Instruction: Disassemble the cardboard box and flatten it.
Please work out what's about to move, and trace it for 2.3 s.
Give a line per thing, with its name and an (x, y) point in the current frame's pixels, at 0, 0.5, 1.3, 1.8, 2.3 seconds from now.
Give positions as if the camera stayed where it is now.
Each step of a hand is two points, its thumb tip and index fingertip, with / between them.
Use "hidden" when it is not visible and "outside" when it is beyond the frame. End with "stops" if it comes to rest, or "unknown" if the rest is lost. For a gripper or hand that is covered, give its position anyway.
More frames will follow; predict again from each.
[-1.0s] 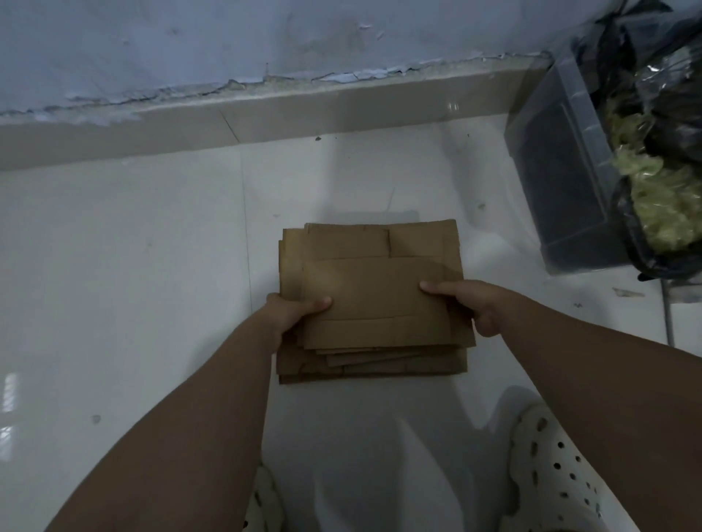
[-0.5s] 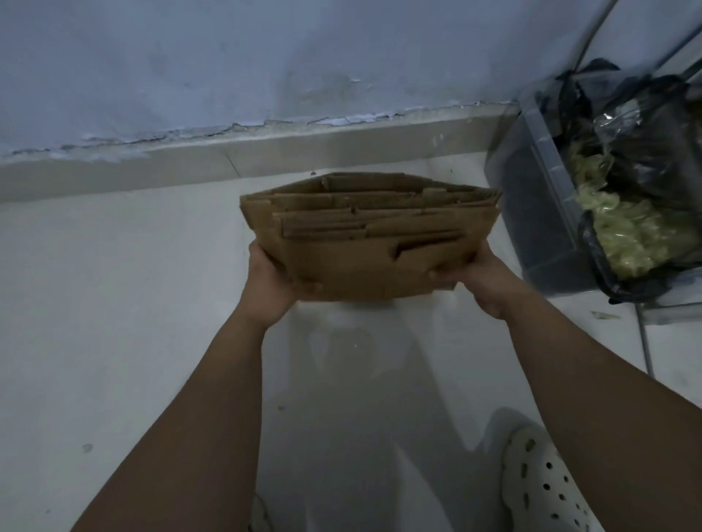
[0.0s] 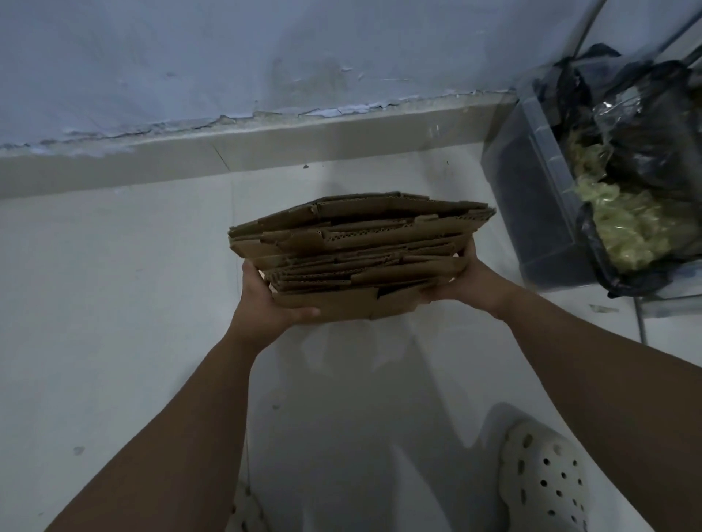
stack of flattened brown cardboard: (363, 257) (357, 220) (360, 211) (365, 205) (360, 197)
left hand: (322, 310)/(276, 254) (316, 268)/(276, 236) (344, 229)/(294, 185) (364, 258)/(362, 205) (363, 241)/(364, 189)
right hand: (422, 296)/(445, 228) (412, 245)/(441, 206) (414, 209)/(427, 170) (377, 256)/(373, 205) (401, 229)/(397, 190)

